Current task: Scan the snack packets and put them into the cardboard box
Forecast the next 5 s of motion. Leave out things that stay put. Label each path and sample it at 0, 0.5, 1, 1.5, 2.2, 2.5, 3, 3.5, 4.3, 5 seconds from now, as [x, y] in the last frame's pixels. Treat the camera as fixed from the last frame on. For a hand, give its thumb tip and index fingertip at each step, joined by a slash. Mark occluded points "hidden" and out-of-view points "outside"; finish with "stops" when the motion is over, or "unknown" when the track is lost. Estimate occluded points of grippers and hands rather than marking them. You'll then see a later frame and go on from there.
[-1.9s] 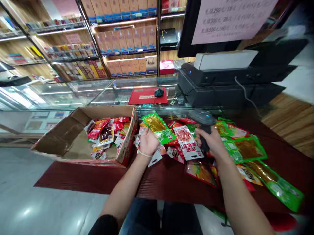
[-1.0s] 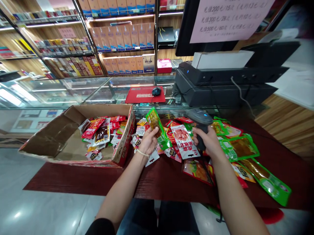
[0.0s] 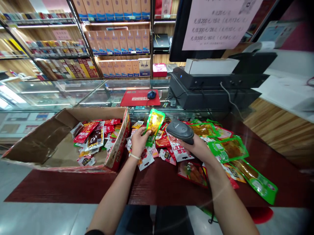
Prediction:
black barcode scanner: [181, 133] [191, 129] [174, 125] [187, 125] [209, 133] [205, 133] [197, 123] [179, 131] [186, 131] [174, 130]
green snack packet: [154, 126] [160, 115] [90, 123] [83, 130] stops
white snack packet with red lettering: [180, 149] [180, 149] [180, 149] [180, 149] [179, 143] [178, 144] [157, 128] [144, 124] [146, 120] [88, 129]
left hand: [151, 131]/[150, 129] [153, 126]/[152, 123] [88, 123]/[87, 116] [120, 126]/[122, 120] [183, 161]/[180, 141] [180, 160]/[181, 142] [157, 133]/[153, 129] [146, 129]/[145, 130] [143, 125]/[141, 121] [87, 129]/[89, 115]
right hand: [177, 142]/[180, 136] [183, 134]/[188, 138] [167, 132]/[173, 132] [180, 132]/[187, 132] [201, 138]/[206, 140] [198, 138]/[203, 139] [189, 128]/[193, 130] [175, 139]/[180, 135] [178, 136]/[183, 140] [166, 135]/[172, 140]

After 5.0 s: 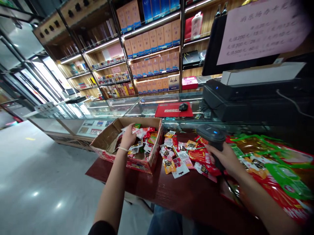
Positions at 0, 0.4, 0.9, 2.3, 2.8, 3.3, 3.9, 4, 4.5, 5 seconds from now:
black barcode scanner: [213, 140] [204, 140] hidden [216, 139] [200, 144] [205, 141] [211, 139] [210, 140] stops
white snack packet with red lettering: [137, 132] [144, 128] stops
small pink snack packet: [183, 157] [183, 157] [183, 157] [184, 144] [177, 140] [176, 140] [172, 126] [154, 121] [139, 134] [139, 134]
left hand: [135, 132]/[136, 123] [139, 129]/[140, 126] [174, 143]/[178, 137] [184, 141]/[184, 142] [179, 142]/[176, 137] [179, 142]/[176, 138] [167, 128]/[168, 121] [152, 124]/[152, 116] [138, 127]/[139, 124] [179, 144]/[181, 141]
right hand: [204, 144]/[211, 150] [196, 144]/[203, 148] unknown

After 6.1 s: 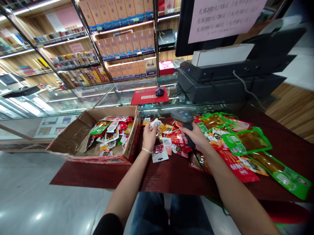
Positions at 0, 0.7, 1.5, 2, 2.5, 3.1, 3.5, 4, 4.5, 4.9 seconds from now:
black barcode scanner: [184, 121] [172, 130] [182, 122] [181, 124] [184, 122] [185, 122] [184, 122] [185, 121] [183, 121] [178, 125]
small orange snack packet: [156, 125] [152, 125] [131, 112] [119, 128] stops
white snack packet with red lettering: [159, 148] [159, 148] [159, 148] [159, 148] [159, 148] [159, 146] [157, 149] [158, 139] [160, 131] [159, 130]
left hand: [157, 125]/[156, 125] [151, 127]/[149, 125] [130, 114]/[128, 113] [114, 121]/[114, 116] [154, 130]/[157, 124] [165, 145]/[160, 133] [160, 145]/[158, 131] [161, 135]/[159, 131] [159, 131]/[156, 129] [156, 130]/[154, 129]
right hand: [179, 128]/[185, 128] [173, 138]/[171, 131] [176, 129]/[182, 128] [175, 131]/[180, 129] [179, 129]/[185, 127] [180, 128]/[184, 127] [179, 128]/[184, 127] [179, 127]/[185, 127] [178, 128]/[182, 124] [176, 134]/[177, 131]

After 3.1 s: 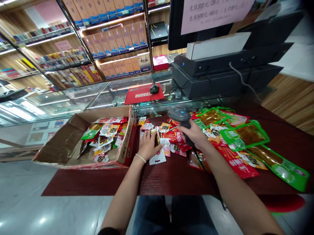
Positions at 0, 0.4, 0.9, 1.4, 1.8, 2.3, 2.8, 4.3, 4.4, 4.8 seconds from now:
black barcode scanner: [182, 120] [181, 120] [181, 120] [180, 119] [174, 124] [184, 118] [183, 118] [194, 114] [194, 114] [185, 116]
white snack packet with red lettering: [156, 146] [154, 149] [155, 139] [157, 131] [155, 129] [159, 126] [106, 118] [101, 130] stops
small orange snack packet: [165, 127] [165, 127] [165, 127] hidden hidden hidden hidden [166, 125] [166, 123] [153, 119]
left hand: [162, 145]/[156, 132] [158, 145]/[155, 131] [157, 135]/[155, 131] [155, 131]/[152, 129] [152, 130]/[150, 129] [155, 129]/[153, 128] [100, 125]/[102, 120] [164, 128]/[164, 128] [163, 127]/[164, 126] [153, 121]/[152, 120]
right hand: [177, 127]/[181, 125] [175, 127]/[181, 125] [176, 126]/[182, 126] [175, 127]/[179, 123] [172, 134]/[174, 130] [177, 125]/[184, 124] [175, 126]/[182, 128] [187, 118]/[192, 118] [187, 118]/[192, 119] [180, 123]/[183, 120]

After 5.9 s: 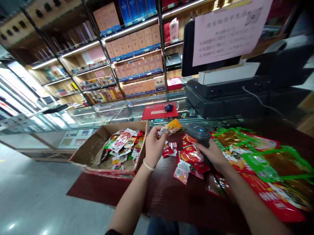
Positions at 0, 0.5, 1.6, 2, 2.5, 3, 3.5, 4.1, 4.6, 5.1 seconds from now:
black barcode scanner: [199, 136] [195, 138] [205, 137] [203, 137] [204, 135] [188, 141] [195, 138] [193, 140] [194, 139] [202, 138]
small orange snack packet: [171, 127] [122, 134] [122, 137] stops
small pink snack packet: [182, 172] hidden [182, 171] [179, 159] [169, 136] [164, 134] [164, 134] [121, 126] [125, 137] hidden
left hand: [167, 132]/[165, 131] [123, 133]/[124, 127] [185, 174]/[184, 160] [182, 162]/[183, 151] [169, 134]/[165, 134] [163, 136]/[161, 135] [164, 135]/[161, 134] [121, 126]/[115, 124] [119, 130]/[117, 128] [163, 131]/[161, 126]
right hand: [192, 143]/[197, 144] [189, 145]/[196, 148] [199, 142]/[206, 141] [198, 142]/[205, 142] [198, 141]/[205, 142] [189, 152]/[187, 142] [191, 145]/[194, 142] [186, 147]/[192, 150] [187, 146]/[195, 151] [195, 142]/[201, 148]

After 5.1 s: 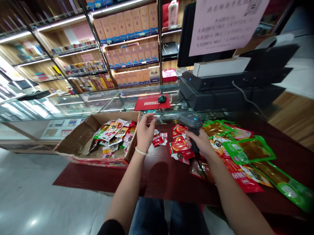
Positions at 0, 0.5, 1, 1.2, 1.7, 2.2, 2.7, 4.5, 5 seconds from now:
small red and white snack packet: [157, 140] [157, 137] [159, 136] [157, 134] [157, 134] [159, 132] [157, 129] [111, 131] hidden
left hand: [155, 120]/[153, 115] [164, 137]/[162, 133] [157, 129]/[158, 134] [157, 129]/[160, 133] [152, 131]/[156, 126] [159, 131]/[161, 126] [155, 129]/[154, 129] [107, 119]/[104, 117] [140, 121]/[141, 117]
right hand: [185, 131]/[190, 137] [187, 130]/[191, 136] [185, 131]/[190, 135] [186, 130]/[191, 136] [186, 130]/[191, 136] [186, 130]/[191, 134] [187, 129]/[193, 131] [179, 134]/[186, 137] [181, 133]/[187, 136]

